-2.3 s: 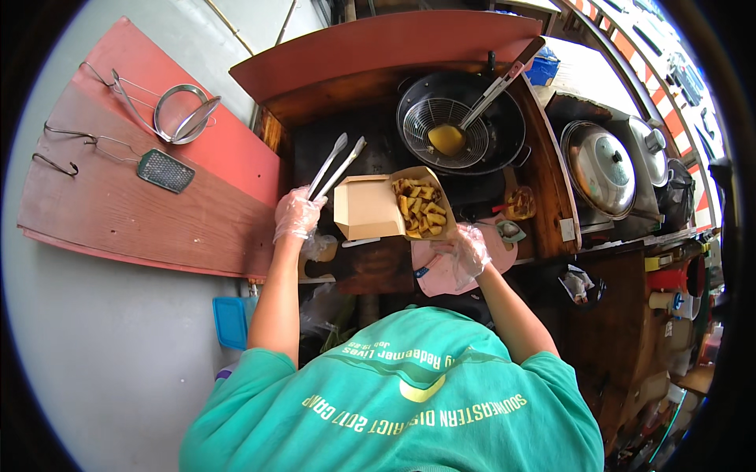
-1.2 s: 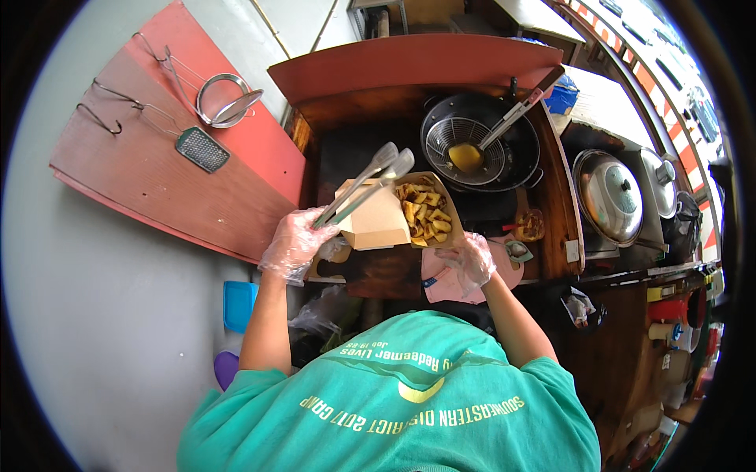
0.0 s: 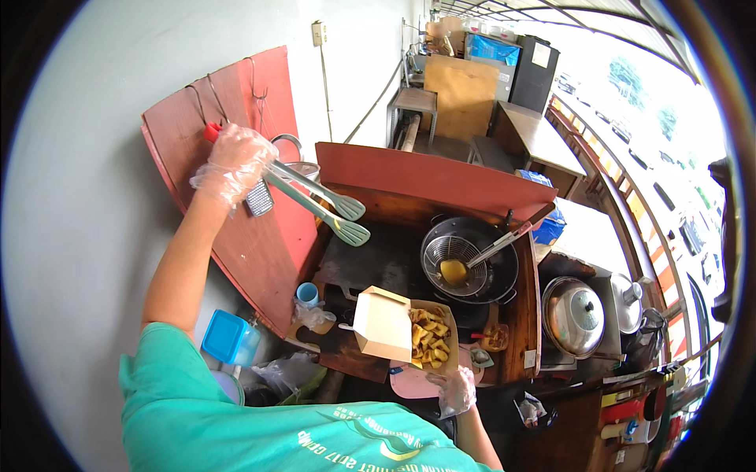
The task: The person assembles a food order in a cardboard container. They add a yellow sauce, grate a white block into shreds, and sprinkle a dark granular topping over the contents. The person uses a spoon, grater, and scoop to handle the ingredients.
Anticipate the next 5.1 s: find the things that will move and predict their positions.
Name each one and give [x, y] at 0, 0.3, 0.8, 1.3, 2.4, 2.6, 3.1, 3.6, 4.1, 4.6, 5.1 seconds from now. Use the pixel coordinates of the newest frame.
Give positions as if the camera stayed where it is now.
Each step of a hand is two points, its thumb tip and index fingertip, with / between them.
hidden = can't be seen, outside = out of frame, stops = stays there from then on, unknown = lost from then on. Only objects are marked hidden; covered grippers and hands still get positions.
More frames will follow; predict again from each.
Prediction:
red-handled metal tongs: [287, 183] [284, 201] [278, 186] [240, 200] stops
cardboard takeout box of fried pieces: [411, 332] [419, 330] [412, 331] [433, 344] outside outside [600, 470] [612, 471] stops
left hand: [264, 158]/[266, 158] [269, 180]/[268, 182] [264, 167]/[264, 169] [292, 215]/[306, 181] [608, 466]/[608, 465] [611, 464]/[612, 464] [616, 466]/[630, 459] outside/[599, 467] outside outside outside
right hand: [443, 377]/[435, 368] [460, 369]/[445, 370] [455, 369]/[442, 367] [477, 398]/[468, 388] outside outside outside/[567, 470] [635, 470]/[635, 466] [635, 455]/[629, 460] [625, 455]/[618, 458] [650, 455]/[647, 454]

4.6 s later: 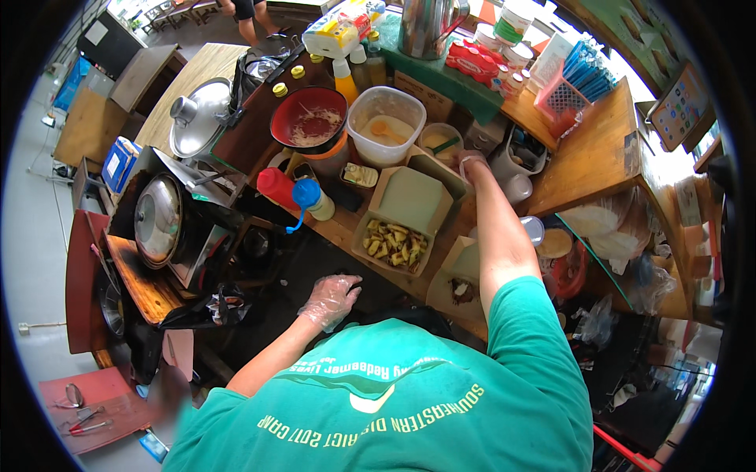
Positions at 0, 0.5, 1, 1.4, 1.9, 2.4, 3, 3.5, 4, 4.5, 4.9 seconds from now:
round plastic tub of yellow sauce: [441, 145] [466, 117] [480, 173] [434, 264] [427, 271] [414, 276] [399, 301] [398, 301] [395, 305] stops
green plastic spoon: [445, 146] [472, 119] [483, 169] [423, 250] [414, 255] [395, 251] [411, 226] [403, 231] [399, 242] [393, 242] [434, 247]
left hand: [359, 292]/[358, 281] [365, 282]/[364, 269] [440, 180]/[433, 165] [426, 234]/[415, 228] [414, 243]/[409, 237] [371, 226]/[371, 232] [388, 202]/[386, 206] [383, 206]/[379, 209] [386, 222]/[382, 222] [383, 225]/[380, 225] [420, 235]/[420, 232]
right hand: [453, 152]/[455, 160] [483, 126]/[477, 129] [494, 187]/[485, 183] [434, 265]/[429, 264] [420, 270]/[420, 273] [415, 276]/[410, 278] [404, 299]/[397, 303] [401, 299]/[396, 304] stops

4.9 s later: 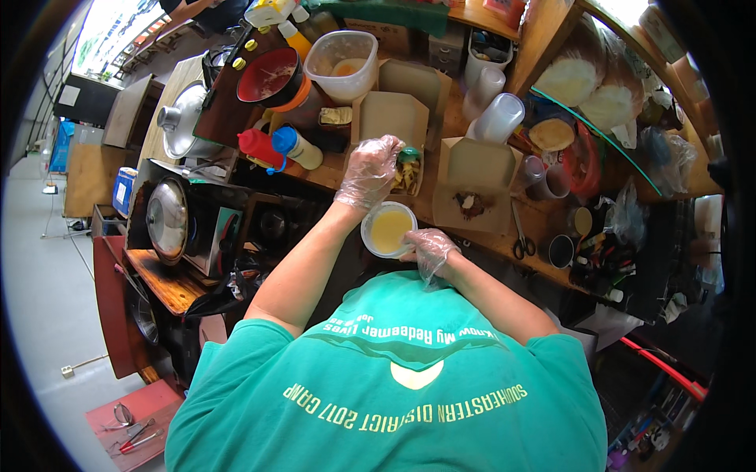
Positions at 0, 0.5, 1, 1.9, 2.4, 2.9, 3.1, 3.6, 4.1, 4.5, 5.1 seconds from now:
round plastic tub of yellow sauce: [389, 229] [393, 226] [393, 227] [397, 229] [399, 228] [399, 226] [399, 225] [398, 225] [396, 223] [390, 196] [427, 26]
green plastic spoon: [406, 153] [359, 163] [383, 172] [404, 174] [373, 148] [354, 142] [353, 143] [367, 142] [350, 165] [374, 190] [421, 27]
left hand: [396, 151]/[395, 148] [347, 170]/[350, 164] [372, 179]/[373, 174] [391, 183]/[393, 178] [363, 159]/[367, 153] [342, 154]/[348, 146] [342, 156]/[349, 149] [352, 156]/[360, 148] [338, 177]/[345, 169] [361, 195]/[352, 171] [332, 199]/[325, 182]
right hand: [404, 232]/[400, 241] [407, 229]/[404, 238] [407, 230]/[404, 237] [412, 231]/[407, 238] [415, 230]/[410, 237] [416, 228]/[413, 237] [416, 227]/[413, 236] [415, 225]/[411, 234] [413, 224]/[409, 234] [413, 199]/[407, 206] [439, 38]/[440, 41]

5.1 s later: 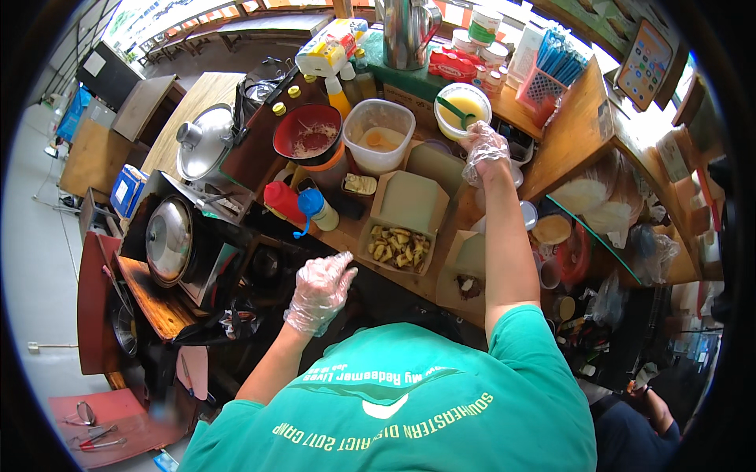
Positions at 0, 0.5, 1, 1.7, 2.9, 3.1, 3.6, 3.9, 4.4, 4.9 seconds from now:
cardboard takeout box of fried pieces: [404, 227] [404, 227] [404, 227] [404, 227] [273, 358] [250, 381] [205, 372] [199, 355] stops
round plastic tub of yellow sauce: [462, 112] [442, 125] [446, 134] [431, 135] hidden hidden hidden hidden hidden hidden
green plastic spoon: [456, 112] [435, 127] [441, 139] hidden hidden hidden hidden hidden hidden hidden
left hand: [353, 273]/[350, 257] [350, 294]/[350, 283] [337, 300]/[336, 292] [368, 271]/[364, 280] [282, 384]/[287, 390] [261, 403]/[268, 409] [206, 389]/[210, 393] [191, 376]/[193, 377] [224, 389]/[206, 370] [223, 384]/[208, 372]
right hand: [471, 127]/[470, 129] [458, 127]/[462, 128] [458, 139]/[459, 139] [444, 137]/[454, 136] [271, 332]/[273, 328] [241, 362]/[244, 357] [198, 362]/[201, 357] [202, 338]/[209, 335] [205, 343]/[209, 344] [204, 346]/[209, 347]

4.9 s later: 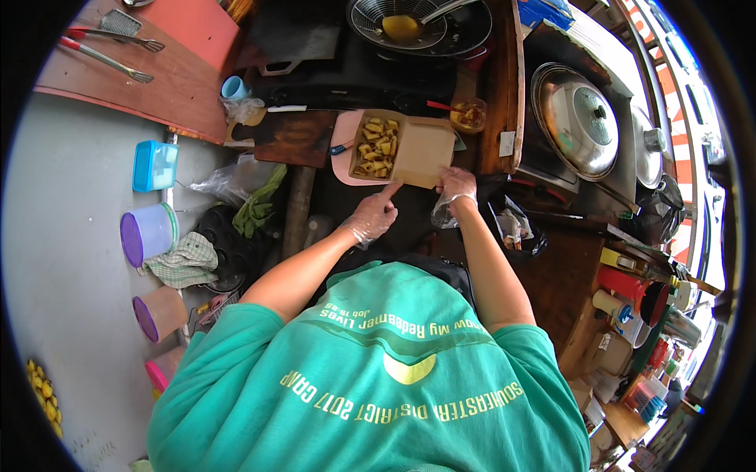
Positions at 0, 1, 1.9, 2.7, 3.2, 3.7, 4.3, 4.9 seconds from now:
blue plastic container of white blocks: [162, 168] [162, 168] [164, 166] [283, 147] [277, 129] [273, 126] [283, 137] [274, 138]
blue square plastic lid: [145, 166] [145, 166] [151, 165] [278, 142] [273, 124] [268, 122] [273, 131] [264, 131]
left hand: [393, 211]/[397, 179] [218, 263]/[221, 269] [255, 255]/[258, 260] [271, 153]/[257, 144] [267, 133]/[256, 142] [255, 128]/[253, 136] [247, 131]/[248, 132] [235, 127]/[238, 130]
right hand: [438, 166]/[436, 171] [382, 205]/[389, 212] [158, 155]/[182, 152] [295, 141]/[306, 144] [263, 158]/[298, 105] [262, 155]/[291, 104] [592, 114]/[603, 124] [606, 108]/[624, 116]

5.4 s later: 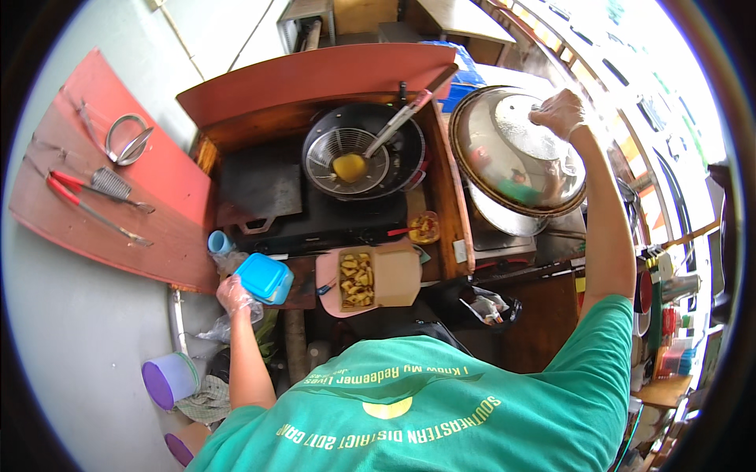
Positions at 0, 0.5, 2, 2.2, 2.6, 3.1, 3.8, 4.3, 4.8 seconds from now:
blue square plastic lid: [261, 276] [271, 277] [283, 255] [317, 279] [304, 292] [293, 288] [292, 304] stops
domed steel wok lid: [520, 149] [333, 153] [257, 182] stops
flat metal hand grater: [111, 183] [111, 183] [111, 183] [111, 183] [111, 183] [111, 183] [111, 183] [111, 180] [181, 236]
left hand: [236, 275]/[239, 277] [251, 278]/[253, 280] [252, 257]/[253, 261] [256, 279]/[253, 277] [246, 277]/[243, 281] [255, 278]/[259, 283] [266, 295]/[265, 297] [258, 303]/[259, 303] [220, 281]/[246, 278]
right hand: [531, 114]/[549, 123] [337, 124]/[356, 115] [293, 269]/[295, 263] [323, 285]/[332, 285] [306, 286]/[310, 297] [302, 308]/[307, 309] [135, 151]/[144, 143] [104, 166]/[115, 159] [197, 229]/[187, 222]

